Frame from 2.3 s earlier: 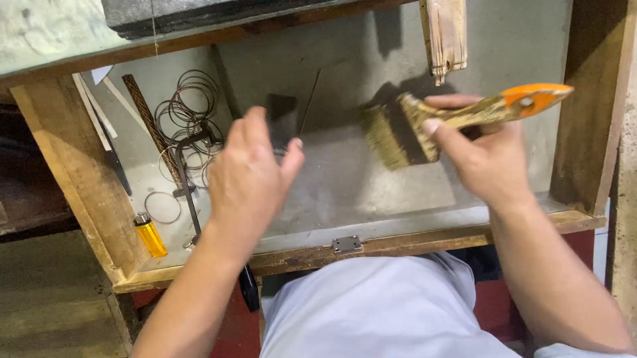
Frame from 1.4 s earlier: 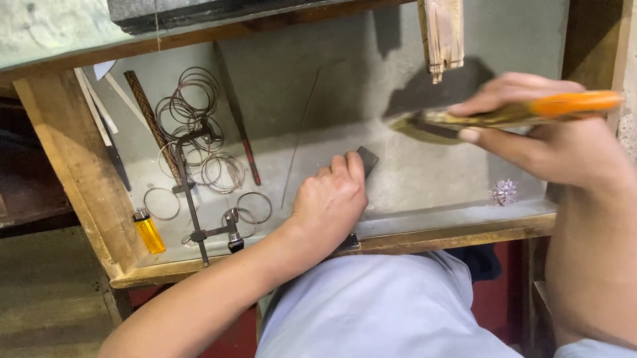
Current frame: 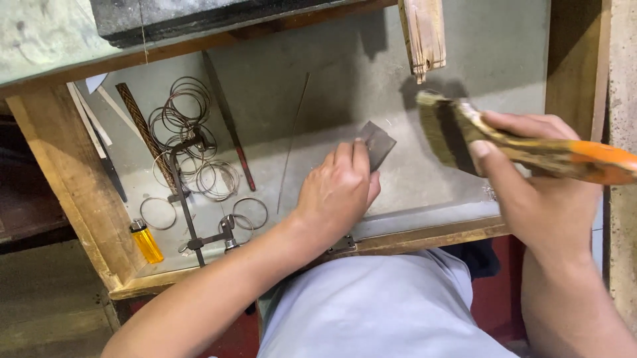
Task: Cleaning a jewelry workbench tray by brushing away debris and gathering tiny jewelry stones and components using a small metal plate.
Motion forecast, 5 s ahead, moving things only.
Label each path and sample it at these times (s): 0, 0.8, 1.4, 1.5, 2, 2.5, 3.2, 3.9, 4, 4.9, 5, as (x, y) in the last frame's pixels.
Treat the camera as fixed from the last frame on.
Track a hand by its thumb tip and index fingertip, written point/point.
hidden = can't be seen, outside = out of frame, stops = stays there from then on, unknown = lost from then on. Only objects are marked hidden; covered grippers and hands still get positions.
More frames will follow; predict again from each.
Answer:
wide paintbrush with orange-tipped handle: (508, 147) (532, 160) (531, 163) (531, 164) (514, 218) (467, 162) (455, 180) (461, 174) (457, 174) (506, 153) (531, 159)
small dark metal scoop plate: (374, 146) (397, 171) (416, 213) (414, 213) (390, 186) (376, 173) (369, 164) (363, 165) (361, 167) (373, 168) (380, 172)
left hand: (370, 174)/(358, 148) (383, 193)/(372, 163) (414, 235)/(387, 232) (416, 240)/(386, 234) (388, 207)/(366, 203) (375, 194)/(355, 192) (349, 182)/(340, 196) (343, 180)/(335, 201) (344, 180)/(335, 200) (366, 189)/(346, 189) (373, 191)/(352, 190)
right hand: (481, 143)/(490, 118) (515, 154)/(526, 136) (513, 156)/(524, 138) (517, 155)/(527, 138) (513, 239)/(523, 218) (449, 180)/(461, 141) (486, 197)/(442, 166) (509, 190)/(446, 161) (506, 186)/(447, 162) (501, 184)/(512, 150) (490, 182)/(496, 155)

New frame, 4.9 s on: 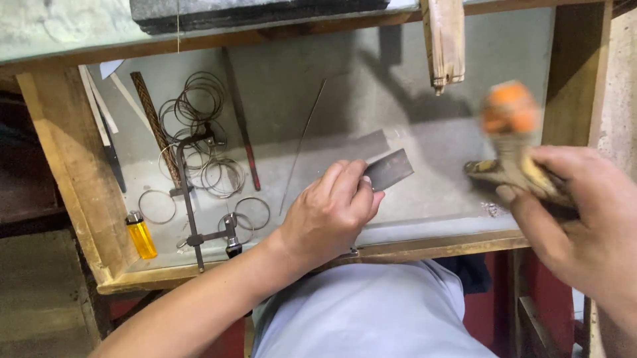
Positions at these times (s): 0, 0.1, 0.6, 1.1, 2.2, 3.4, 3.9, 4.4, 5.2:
wide paintbrush with orange-tipped handle: (516, 164) (543, 170) (506, 143) (506, 172) outside hidden hidden (582, 130) (582, 130)
small dark metal scoop plate: (386, 171) (393, 174) (393, 179) (390, 176) (331, 165) (334, 179) (333, 181) (327, 181) (327, 180)
left hand: (378, 191)/(358, 190) (385, 193)/(365, 191) (383, 193)/(363, 199) (383, 190)/(363, 194) (330, 190)/(314, 181) (332, 203)/(318, 185) (338, 209)/(321, 198) (341, 215)/(349, 220) (330, 215)/(338, 225)
right hand: (509, 193)/(521, 161) (500, 191)/(506, 165) (479, 162)/(517, 149) (469, 192)/(508, 164) outside unknown

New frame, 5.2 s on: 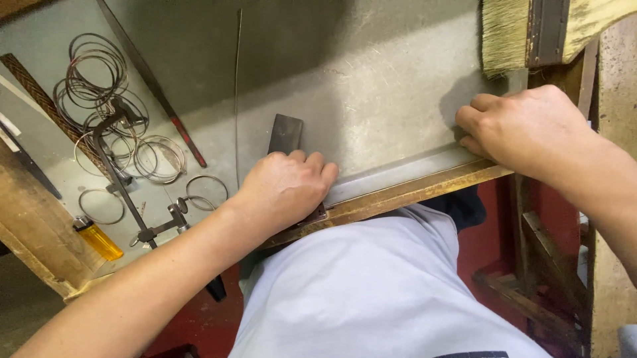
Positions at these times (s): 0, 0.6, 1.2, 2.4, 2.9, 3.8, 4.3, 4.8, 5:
left hand: (298, 177)/(308, 187) (307, 169)/(315, 169) (253, 152)/(271, 132) (270, 158)/(280, 134) (278, 159)/(280, 151) (276, 156)/(283, 141) (268, 151)/(277, 130) stops
right hand: (466, 138)/(488, 128) (467, 105)/(457, 106) (474, 69)/(488, 76) (476, 53)/(486, 56) (411, 71)/(417, 70) (356, 121)/(353, 120) (339, 139)/(339, 138) (341, 135)/(338, 131) (339, 137)/(335, 134)

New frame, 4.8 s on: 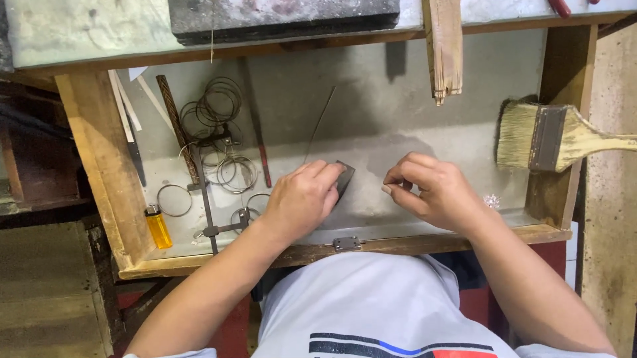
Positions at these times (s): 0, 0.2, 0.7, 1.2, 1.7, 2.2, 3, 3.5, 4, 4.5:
right hand: (389, 185)/(388, 182) (387, 186)/(385, 184) (383, 188)/(383, 187) (380, 190)/(380, 188) (378, 194)/(378, 191) (375, 194)/(375, 191) (375, 192)/(375, 191) (375, 193)/(377, 192) (363, 193)/(364, 192) (348, 195)/(355, 191)

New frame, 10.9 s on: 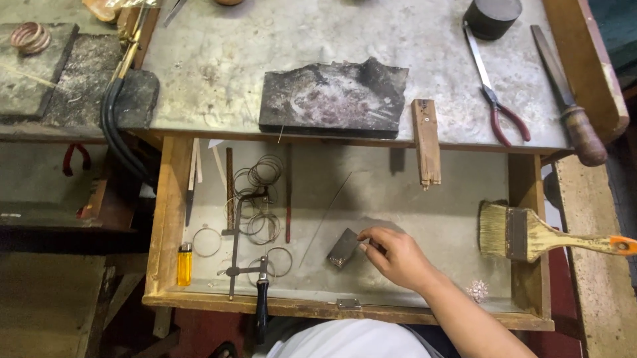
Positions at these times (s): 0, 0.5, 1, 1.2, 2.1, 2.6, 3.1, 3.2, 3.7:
right hand: (365, 243)/(359, 238) (366, 243)/(360, 237) (366, 243)/(360, 237) (366, 244)/(362, 238) (367, 241)/(364, 236) (363, 238)/(363, 232) (372, 236)/(373, 230) stops

